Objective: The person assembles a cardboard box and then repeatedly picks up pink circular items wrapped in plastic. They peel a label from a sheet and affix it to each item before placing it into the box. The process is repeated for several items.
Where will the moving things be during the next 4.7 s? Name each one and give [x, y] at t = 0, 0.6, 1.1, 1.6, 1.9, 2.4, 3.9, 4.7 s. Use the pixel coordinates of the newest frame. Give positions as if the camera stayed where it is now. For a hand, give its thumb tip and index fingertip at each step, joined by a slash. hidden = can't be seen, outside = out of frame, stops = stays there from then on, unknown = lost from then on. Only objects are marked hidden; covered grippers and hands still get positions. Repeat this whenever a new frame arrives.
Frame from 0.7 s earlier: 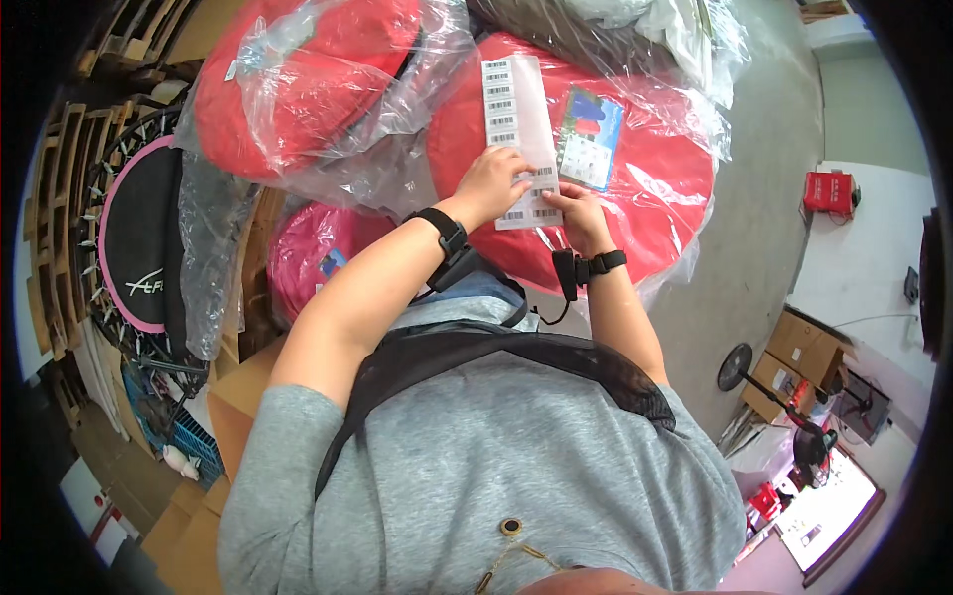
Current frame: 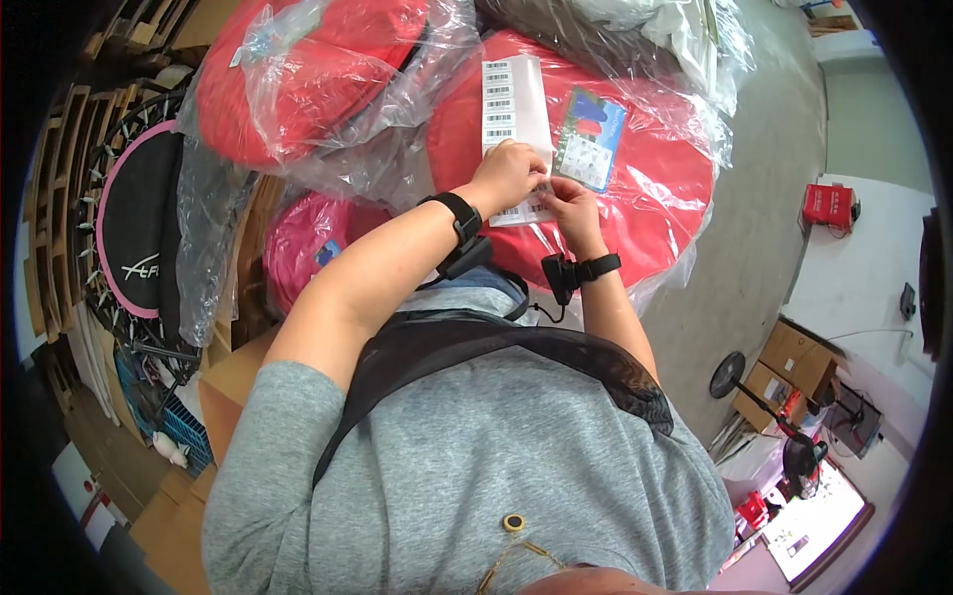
white barcode label sheet: [517, 140] [516, 138] [520, 132] [473, 153] hidden hidden hidden hidden
small barcode sticker: [542, 180] [532, 164] [496, 147] [350, 233] [338, 248] [326, 250] [321, 257] [267, 328]
pink round item wrapped in plastic: [329, 253] [329, 253] [329, 253] [329, 253] [329, 253] [367, 253] [376, 257] [354, 287]
left hand: [541, 178]/[538, 171] [533, 160]/[531, 160] [499, 149]/[496, 147] [354, 256]/[352, 247] [351, 341]/[353, 342] [364, 339]/[365, 340] [356, 329]/[358, 329] [276, 388]/[280, 374]
right hand: [541, 195]/[539, 182] [543, 193]/[542, 182] [544, 174]/[545, 171] [366, 227]/[365, 230] [339, 248]/[343, 244] [326, 255]/[330, 244] [392, 225]/[401, 209] [346, 248]/[345, 249]

